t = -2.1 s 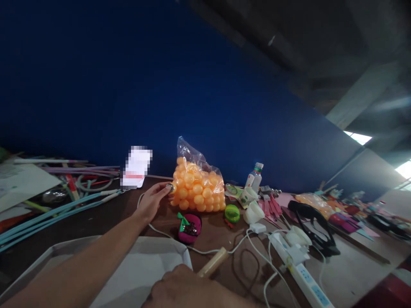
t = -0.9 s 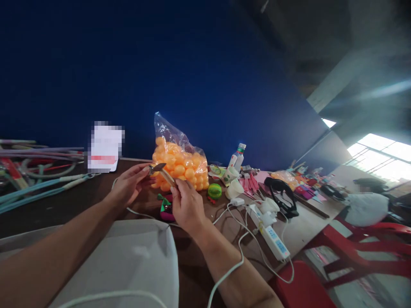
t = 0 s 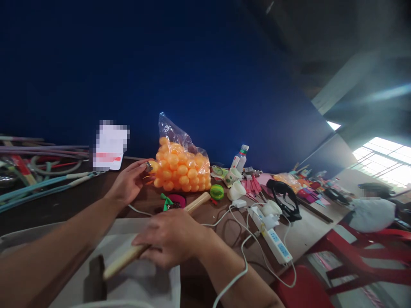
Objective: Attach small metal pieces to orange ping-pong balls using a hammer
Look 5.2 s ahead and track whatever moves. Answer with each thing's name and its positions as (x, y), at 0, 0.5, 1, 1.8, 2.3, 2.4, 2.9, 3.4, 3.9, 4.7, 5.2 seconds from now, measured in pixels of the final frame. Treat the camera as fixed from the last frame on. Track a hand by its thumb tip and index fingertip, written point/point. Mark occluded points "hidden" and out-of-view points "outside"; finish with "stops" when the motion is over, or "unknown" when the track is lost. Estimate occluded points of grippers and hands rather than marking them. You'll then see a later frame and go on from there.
wooden-handled hammer: (136, 252) (160, 263) stops
orange ping-pong ball with metal fitting: (152, 168) (153, 169) (152, 168) (154, 168) (153, 168) (153, 168) (154, 169) (162, 172) stops
left hand: (147, 165)/(151, 161) (149, 166)/(153, 163) (148, 167)/(152, 163) (149, 168)/(153, 164) (150, 166)/(153, 164) (150, 167)/(153, 164) (151, 167)/(155, 164) (159, 172)/(162, 165) (159, 172)/(164, 166) stops
right hand: (142, 255)/(136, 247) (169, 207)/(166, 209) (176, 204)/(175, 207) (177, 207)/(174, 208) (175, 204)/(174, 205) (175, 205)/(175, 206) (170, 184)/(167, 183) (165, 176)/(166, 176) stops

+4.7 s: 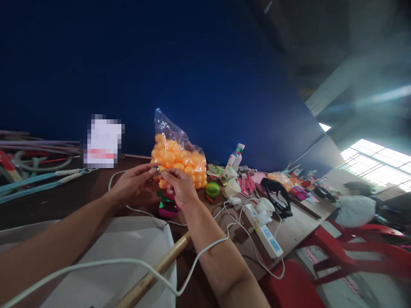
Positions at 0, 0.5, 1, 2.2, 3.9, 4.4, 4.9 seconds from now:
wooden-handled hammer: (154, 275) (154, 275) (154, 275) (154, 275) (154, 275) (195, 233) (154, 180)
orange ping-pong ball with metal fitting: (159, 170) (159, 170) (160, 170) (157, 173) (154, 169) (149, 164) hidden
left hand: (156, 170)/(160, 165) (158, 171)/(161, 166) (157, 171)/(161, 166) (158, 174)/(161, 170) (154, 170)/(156, 166) (146, 164)/(147, 161) unknown
right hand: (162, 172)/(164, 173) (162, 173)/(164, 174) (162, 173)/(163, 174) (160, 176)/(163, 176) (140, 232)/(138, 221) (130, 294)/(138, 292) (158, 188)/(158, 194)

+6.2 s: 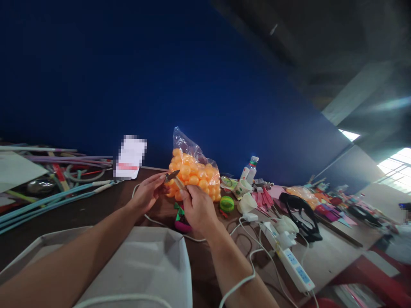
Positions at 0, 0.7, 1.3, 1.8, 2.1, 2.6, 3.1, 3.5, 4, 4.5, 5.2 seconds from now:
wooden-handled hammer: (179, 185) (179, 184) (184, 184) (182, 183) (183, 182) (181, 183) (166, 219) (133, 297) (158, 280) stops
right hand: (183, 191)/(183, 194) (183, 191)/(183, 195) (187, 189)/(187, 195) (184, 190)/(184, 195) (185, 189)/(185, 193) (184, 190)/(183, 195) (169, 225)/(171, 225) outside/(142, 294) (188, 212)/(189, 217) (189, 214)/(186, 215) (186, 216)/(186, 215)

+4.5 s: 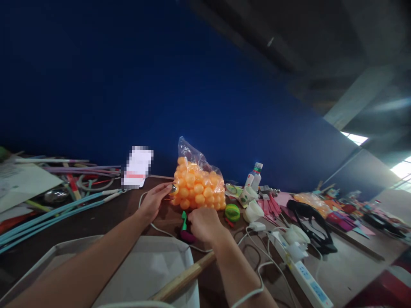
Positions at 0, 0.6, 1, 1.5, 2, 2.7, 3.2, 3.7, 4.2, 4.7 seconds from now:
orange ping-pong ball with metal fitting: (175, 187) (175, 189) (175, 189) (177, 188) (178, 190) (182, 191) stops
small metal piece: hidden hidden (194, 209) (186, 196) stops
left hand: (173, 187)/(174, 184) (173, 187)/(174, 184) (174, 187)/(174, 185) (173, 187)/(176, 186) (175, 189)/(179, 185) (180, 191)/(182, 184) (181, 191)/(183, 184) (184, 196)/(184, 187) stops
right hand: (194, 223)/(192, 224) (192, 225)/(191, 225) (195, 210)/(194, 210) (188, 198)/(188, 194) (189, 196)/(187, 193) (191, 193)/(190, 194) (191, 196)/(190, 194) (190, 196)/(191, 193) (189, 196)/(191, 196) (190, 195)/(190, 197)

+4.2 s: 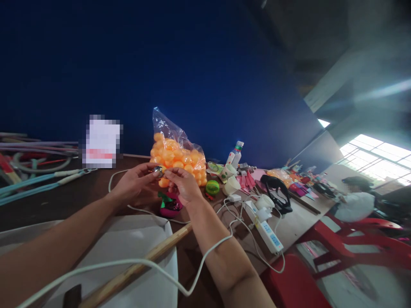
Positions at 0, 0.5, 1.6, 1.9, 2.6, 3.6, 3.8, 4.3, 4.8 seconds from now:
orange ping-pong ball with metal fitting: (159, 171) (159, 171) (159, 172) (159, 172) (158, 174) (159, 170) (159, 171) (158, 171) (145, 164)
left hand: (159, 174)/(160, 166) (159, 174)/(160, 166) (161, 172)/(161, 167) (159, 173)/(160, 168) (160, 174)/(161, 170) (158, 169)/(160, 167) (158, 171)/(162, 168) (161, 173)/(163, 169) (140, 160)/(143, 162)
right hand: (165, 172)/(167, 172) (165, 171)/(167, 174) (165, 171)/(167, 174) (165, 171)/(166, 175) (162, 172)/(166, 174) (165, 169)/(168, 173) (166, 167)/(168, 175) (163, 169)/(168, 175) (133, 276)/(131, 252)

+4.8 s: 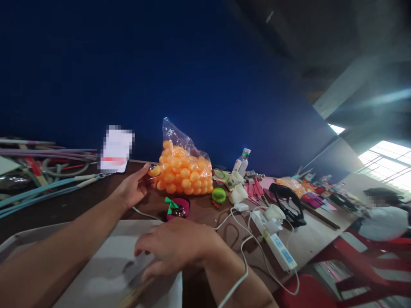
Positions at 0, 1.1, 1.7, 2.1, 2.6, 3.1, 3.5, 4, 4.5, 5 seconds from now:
wooden-handled hammer: (138, 290) (162, 176) (167, 171) (167, 172) (167, 172) (166, 172) (166, 174) (166, 173) (148, 213) (154, 268)
orange ping-pong ball with metal fitting: (154, 170) (149, 173) (151, 169) (151, 168) (151, 169) (151, 169) (152, 172) (151, 168) (145, 166) (148, 168)
left hand: (150, 167)/(152, 169) (146, 167)/(148, 167) (147, 167)/(149, 166) (145, 166)/(148, 166) (145, 166)/(147, 166) (147, 166)/(150, 166) (149, 168)/(153, 164) (146, 166)/(150, 164) (140, 164)/(145, 162) (142, 165)/(147, 164)
right hand: (139, 282)/(138, 257) (172, 188)/(169, 196) (176, 185)/(175, 183) (175, 184)/(174, 182) (174, 184)/(174, 181) (174, 184)/(173, 180) (174, 184)/(173, 181) (173, 185)/(172, 181) (157, 216)/(152, 212) (161, 231)/(162, 233)

